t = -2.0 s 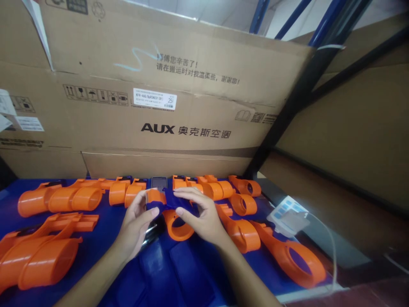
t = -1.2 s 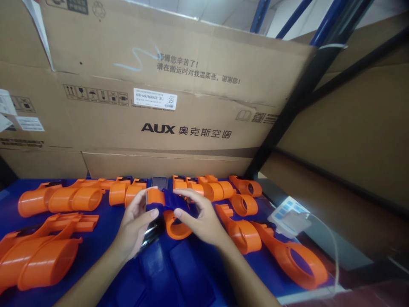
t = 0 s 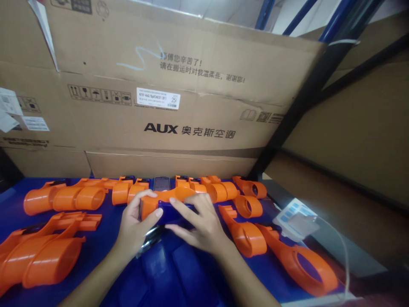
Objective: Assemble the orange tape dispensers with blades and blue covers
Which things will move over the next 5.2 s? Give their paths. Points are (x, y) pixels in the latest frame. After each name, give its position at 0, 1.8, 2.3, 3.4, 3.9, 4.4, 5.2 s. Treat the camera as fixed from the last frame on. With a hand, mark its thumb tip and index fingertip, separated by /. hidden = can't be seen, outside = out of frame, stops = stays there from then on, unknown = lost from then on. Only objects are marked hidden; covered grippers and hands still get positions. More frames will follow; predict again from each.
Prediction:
orange tape dispenser: (160, 201) (98, 245) stops
orange tape dispenser: (55, 257) hidden (50, 261) (163, 217) (140, 208) (148, 215) (155, 236)
right hand: (171, 225)/(171, 198) (207, 196)/(182, 205) (201, 198)/(179, 205) (192, 190)/(182, 186) (168, 231)/(162, 234) (174, 227)/(166, 227) (190, 190)/(188, 194)

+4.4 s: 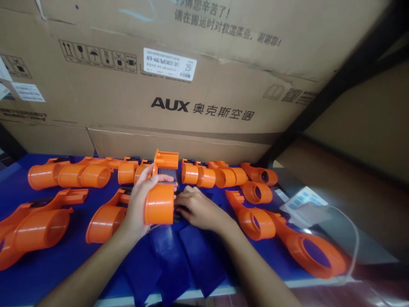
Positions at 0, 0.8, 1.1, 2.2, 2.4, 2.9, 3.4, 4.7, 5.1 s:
orange tape dispenser: (160, 197) (163, 217) (165, 217) (176, 213) (174, 213) (177, 218) (163, 212) (169, 221) (169, 225)
metal blade: hidden (200, 172) (198, 173) (190, 169) (189, 170) (180, 173) (166, 167) (170, 172) (170, 175)
black plastic roller: hidden hidden hidden hidden hidden hidden (182, 196) (170, 177) (170, 179)
left hand: (159, 174)/(160, 169) (169, 182)/(165, 178) (172, 180)/(169, 180) (171, 180)/(167, 175) (171, 181)/(168, 174) (176, 185)/(172, 179) (167, 183)/(161, 181) (176, 189)/(169, 183) (176, 188)/(170, 184)
right hand: (181, 208)/(173, 208) (203, 174)/(199, 177) (201, 175)/(196, 180) (206, 173)/(200, 169) (204, 176)/(198, 172) (196, 180)/(188, 178) (186, 196)/(188, 197) (197, 193)/(191, 192) (195, 203)/(194, 205)

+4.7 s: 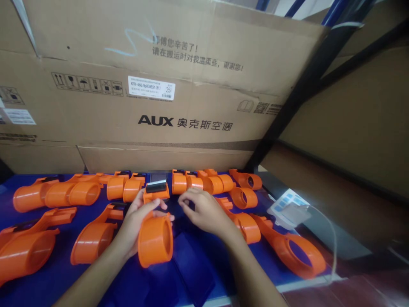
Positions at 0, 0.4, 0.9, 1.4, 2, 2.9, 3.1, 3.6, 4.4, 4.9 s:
orange tape dispenser: (155, 232) (156, 236) (159, 240) (161, 241) (160, 244) (153, 258) (161, 245) (154, 241) (149, 229) (166, 236)
metal blade: (156, 183) (156, 186) (160, 190) (160, 190) (160, 192) hidden hidden hidden hidden hidden
black plastic roller: (157, 188) (156, 191) (160, 195) (160, 195) (160, 197) (164, 200) hidden hidden hidden hidden
small blue plastic cover: hidden hidden (182, 198) (181, 200) (174, 200) (173, 203) (170, 201) (157, 192) (133, 184) (151, 192)
left hand: (162, 199)/(157, 195) (162, 198)/(158, 195) (166, 199)/(162, 194) (167, 200)/(162, 194) (166, 200)/(161, 196) (171, 208)/(171, 198) (172, 209)/(171, 192) (156, 192)/(165, 189) (133, 183)/(147, 181) (155, 194)/(167, 192)
right hand: (184, 202)/(178, 202) (184, 212)/(183, 214) (181, 194)/(184, 194) (179, 199)/(179, 193) (172, 205)/(178, 210) (177, 196)/(169, 189) (175, 193)/(177, 192) (178, 189)/(176, 192) (171, 216)/(168, 216) (174, 197)/(178, 193)

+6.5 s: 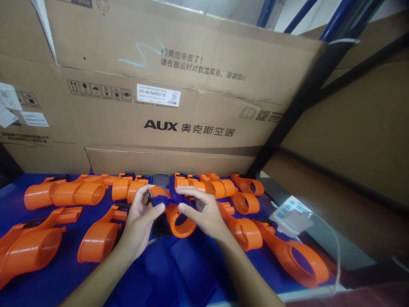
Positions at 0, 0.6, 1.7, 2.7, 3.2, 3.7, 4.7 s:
orange tape dispenser: (174, 213) (172, 214) (160, 200) (100, 220) (74, 229) (65, 246) (65, 246)
orange tape dispenser: (91, 193) (91, 193) (91, 193) (91, 193) (91, 193) (94, 189) (184, 230)
small blue plastic cover: (178, 199) (179, 200) (175, 210) hidden hidden hidden hidden
right hand: (179, 205)/(178, 193) (177, 209)/(175, 190) (170, 224)/(174, 193) (211, 196)/(183, 193) (213, 198)/(184, 198) (211, 200)/(184, 202) (197, 180)/(185, 181)

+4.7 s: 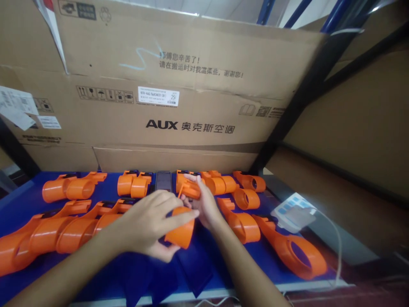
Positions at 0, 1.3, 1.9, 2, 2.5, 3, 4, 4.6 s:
orange tape dispenser: (182, 219) (152, 189) (164, 198) (163, 198) (132, 181) (139, 183) (134, 182) (141, 185)
translucent blue sheet: (133, 275) (133, 275) (133, 275) (133, 275) (129, 278) (125, 270) (135, 268) (135, 268)
left hand: (173, 237)/(196, 209) (148, 173)/(156, 167) (163, 185)/(170, 187) (162, 183)/(169, 186) (122, 165)/(141, 168) (134, 166)/(146, 162) (128, 167)/(139, 161) (139, 168)/(148, 164)
right hand: (196, 175)/(185, 176) (151, 236)/(146, 226) (166, 222)/(159, 207) (163, 223)/(158, 207) outside/(121, 259) outside/(134, 250) (139, 220)/(136, 215) (171, 212)/(167, 218)

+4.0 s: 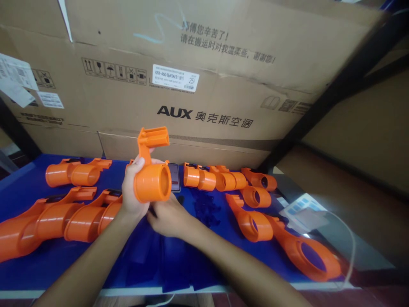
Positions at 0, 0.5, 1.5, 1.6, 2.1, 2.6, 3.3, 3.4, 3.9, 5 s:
orange tape dispenser: (152, 175) (159, 178) (162, 179) (161, 180) (167, 196) (167, 210) (168, 212) (169, 213) (167, 213) (173, 213)
metal blade: hidden (144, 231) (176, 193) (179, 189) (195, 170) (199, 173) (195, 175) (194, 176) (193, 175) (184, 174)
left hand: (142, 157)/(152, 151) (153, 159)/(160, 155) (157, 161)/(162, 158) (157, 162)/(161, 160) (170, 171)/(168, 170) (168, 179)/(165, 179) (171, 178)/(170, 184) (171, 178)/(170, 185) (169, 177)/(169, 190) (173, 180)/(176, 187)
right hand: (147, 212)/(144, 206) (181, 206)/(177, 212) (149, 212)/(146, 205) (155, 204)/(151, 200) (205, 168)/(204, 170) (202, 172)/(201, 168) (199, 175)/(199, 171) (199, 175)/(199, 171) (198, 175)/(198, 174) (196, 179)/(191, 175)

